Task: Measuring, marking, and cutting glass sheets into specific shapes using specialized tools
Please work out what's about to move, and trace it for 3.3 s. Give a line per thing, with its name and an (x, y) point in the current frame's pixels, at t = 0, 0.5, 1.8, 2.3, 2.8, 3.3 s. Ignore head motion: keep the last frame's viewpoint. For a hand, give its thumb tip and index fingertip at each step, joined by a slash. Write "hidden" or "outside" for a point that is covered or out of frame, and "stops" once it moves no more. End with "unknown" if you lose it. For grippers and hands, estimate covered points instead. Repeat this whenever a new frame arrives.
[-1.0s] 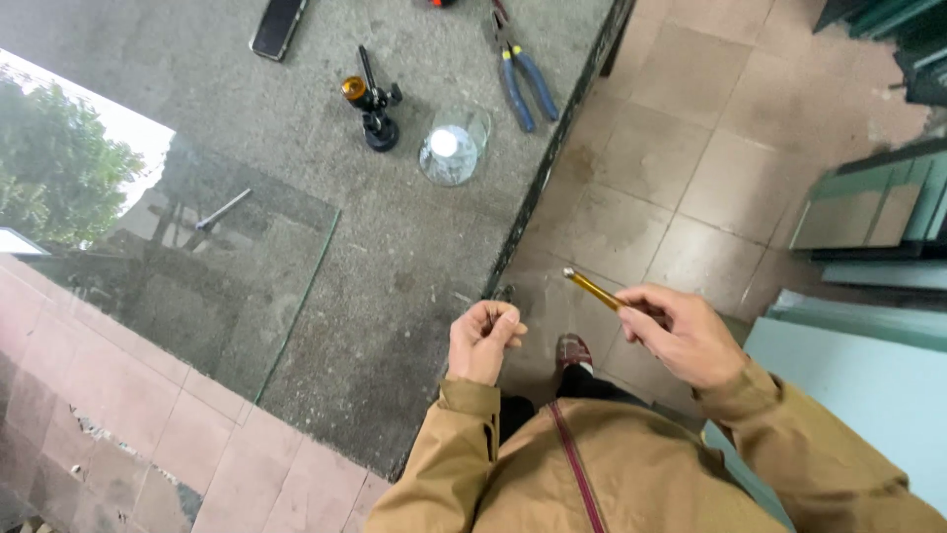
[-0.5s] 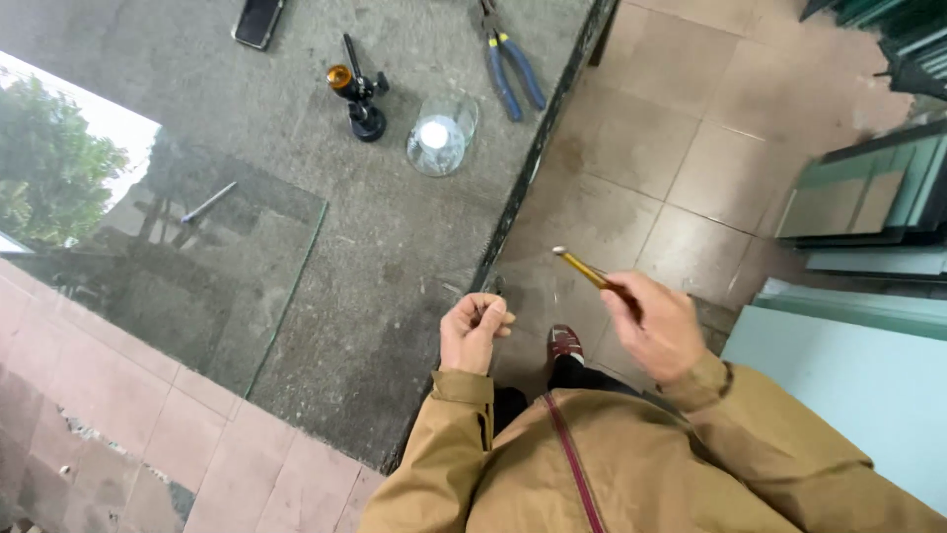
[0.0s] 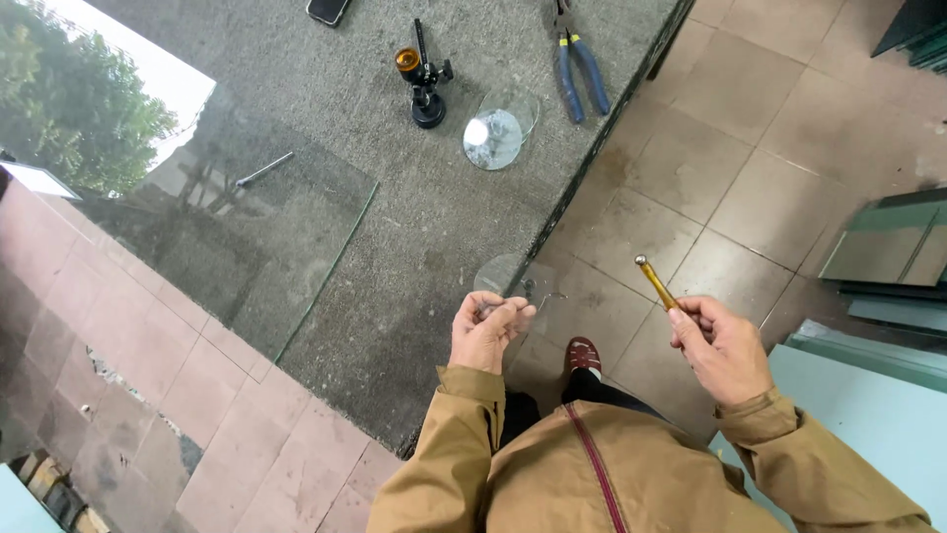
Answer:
gold-handled glass cutter: (661, 290) (608, 282) (618, 314) (639, 304) (658, 296) (656, 184)
clear round glass piece: (513, 290) (534, 277) (467, 209) (471, 141) (496, 123) (516, 94)
pale round glass disc: (493, 139) (493, 139) (493, 139) (493, 139) (499, 122) (519, 93)
left hand: (514, 302)/(500, 293) (534, 284)/(530, 287) (469, 221)/(470, 218) (491, 165)/(446, 129) (520, 150)/(477, 111) (547, 118)/(507, 59)
right hand: (675, 308)/(666, 305) (627, 300)/(624, 293) (628, 340)/(628, 342) unknown

